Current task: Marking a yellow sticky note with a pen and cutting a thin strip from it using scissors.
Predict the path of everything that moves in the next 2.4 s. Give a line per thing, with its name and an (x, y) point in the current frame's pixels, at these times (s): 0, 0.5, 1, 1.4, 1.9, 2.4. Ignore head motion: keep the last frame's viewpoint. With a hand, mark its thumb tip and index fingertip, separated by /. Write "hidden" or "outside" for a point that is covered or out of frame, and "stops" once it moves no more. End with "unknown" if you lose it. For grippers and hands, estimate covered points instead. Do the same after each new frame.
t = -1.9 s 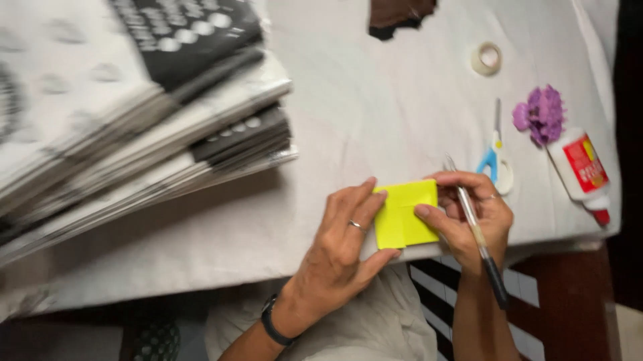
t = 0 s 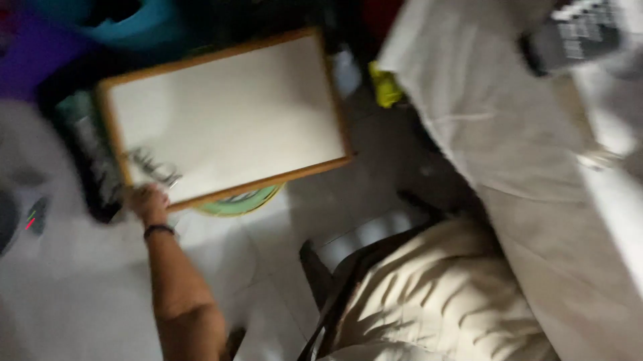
eyeglasses: (154, 168) (245, 213) (459, 316) outside outside outside

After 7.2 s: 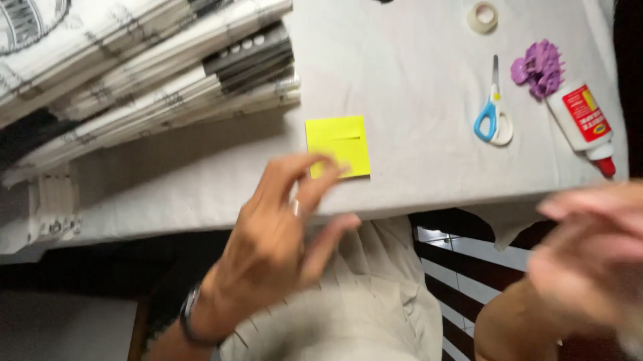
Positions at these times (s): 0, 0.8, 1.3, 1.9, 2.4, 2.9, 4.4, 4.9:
yellow sticky note pad: (338, 145) (404, 133) (397, 139) (391, 121) (390, 134) (393, 132) (378, 124) (370, 127)
clear pen with black cap: hidden (490, 193) (479, 186) (426, 209) (463, 171) (500, 172) (475, 176) (471, 185)
left hand: (348, 217)/(337, 176) (396, 183)/(371, 121) (395, 194)/(370, 129) (397, 179)/(362, 125) (385, 187)/(381, 102) (407, 195)/(377, 118) (358, 163)/(371, 121) (378, 182)/(359, 123)
right hand: (598, 191)/(573, 191) (465, 155)/(443, 149) (437, 151)/(439, 138) (391, 181)/(400, 160) (421, 148)/(433, 127) (508, 141)/(443, 140) (452, 149)/(424, 139) (461, 153)/(425, 147)

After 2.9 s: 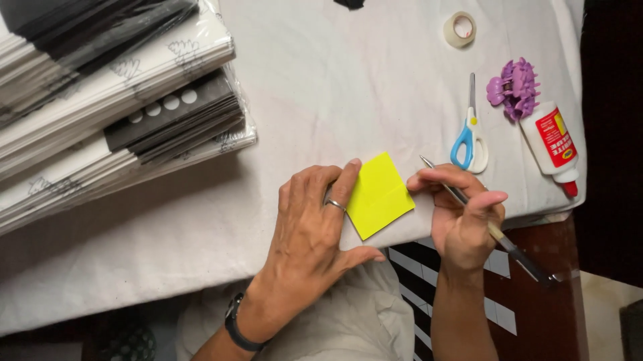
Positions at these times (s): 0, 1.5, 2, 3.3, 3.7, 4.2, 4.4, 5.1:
yellow sticky note pad: (379, 196) (363, 188) (355, 191) (336, 188) (336, 188) (350, 190) (363, 186) (375, 187)
clear pen with black cap: (488, 223) (466, 237) (461, 244) (444, 250) (444, 255) (483, 224) (497, 224) (505, 225)
left hand: (391, 252)/(355, 163) (334, 212)/(349, 169) (359, 235)/(334, 171) (332, 234)/(316, 176) (335, 237)/(316, 176) (361, 235)/(335, 187) (332, 238)/(363, 207) (359, 215)/(366, 210)
right hand: (499, 193)/(425, 176) (443, 210)/(407, 183) (453, 213)/(408, 188) (353, 230)/(372, 227) (351, 236)/(376, 236) (421, 202)/(433, 200) (440, 199)/(450, 197) (463, 188)/(455, 186)

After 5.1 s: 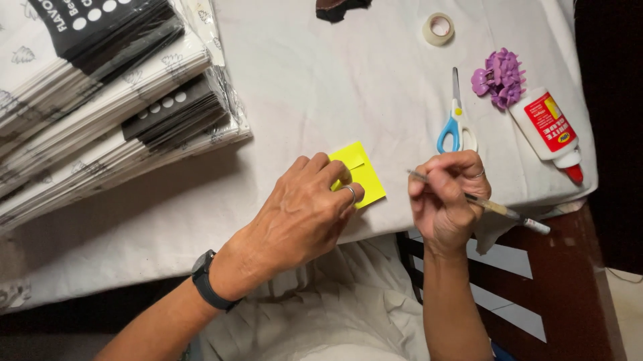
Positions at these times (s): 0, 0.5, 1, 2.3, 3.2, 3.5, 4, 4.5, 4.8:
yellow sticky note pad: (360, 174) (342, 198) (335, 190) (317, 125) stops
clear pen with black cap: (482, 203) (381, 204) (383, 190) (411, 275) (471, 261) (468, 240) (428, 267) (464, 214) (468, 207)
L-shaped yellow sticky note: hidden (347, 170) (326, 161) (366, 217) (386, 208) (397, 194) (384, 194) (384, 186) (382, 181)
left hand: (347, 202)/(352, 195) (335, 168)/(343, 144) (331, 196)/(293, 130) (357, 218)/(336, 203) (361, 219)/(360, 175) (359, 216)/(353, 184) (357, 197)/(362, 200) (352, 198)/(355, 185) (352, 201)/(354, 178)
right hand: (440, 170)/(434, 169) (335, 175)/(336, 148) (331, 154)/(320, 155) (377, 248)/(386, 237) (395, 211)/(413, 210) (402, 193)/(422, 193) (378, 211)/(391, 214) (389, 209)/(392, 197) (379, 212)/(393, 209)

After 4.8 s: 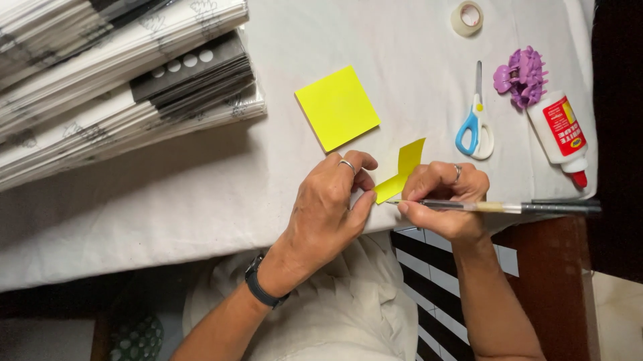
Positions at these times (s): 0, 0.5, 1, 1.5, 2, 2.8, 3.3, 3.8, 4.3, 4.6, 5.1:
clear pen with black cap: (492, 207) (481, 213) (478, 213) (477, 213) (479, 212) (482, 212) (497, 207) (489, 211) (490, 209) stops
right hand: (396, 206)/(411, 203) (388, 199)/(407, 210) (388, 198)/(406, 212) (387, 198)/(405, 213) (389, 196)/(407, 210) (390, 195)/(411, 209) (402, 193)/(424, 203) stops

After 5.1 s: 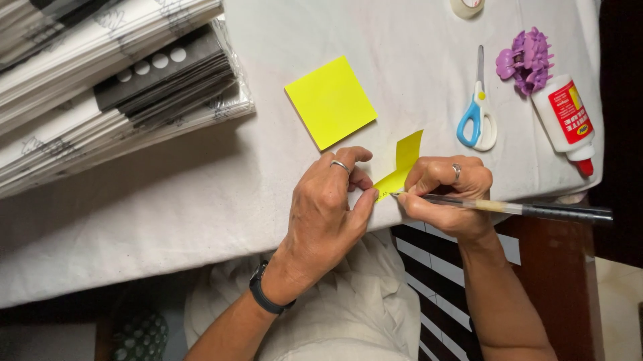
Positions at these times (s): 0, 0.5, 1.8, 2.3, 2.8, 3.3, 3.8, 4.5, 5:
clear pen with black cap: (499, 206) (503, 209) (505, 205) (504, 204) (505, 204) (509, 204) (511, 205) (530, 198) (519, 200)
right hand: (400, 191)/(421, 203) (404, 190)/(425, 202) (408, 188)/(428, 198) (409, 186)/(430, 199) (408, 185)/(426, 199) (411, 183)/(431, 197) (412, 183)/(434, 195) (423, 180)/(446, 192) (420, 181)/(439, 193)

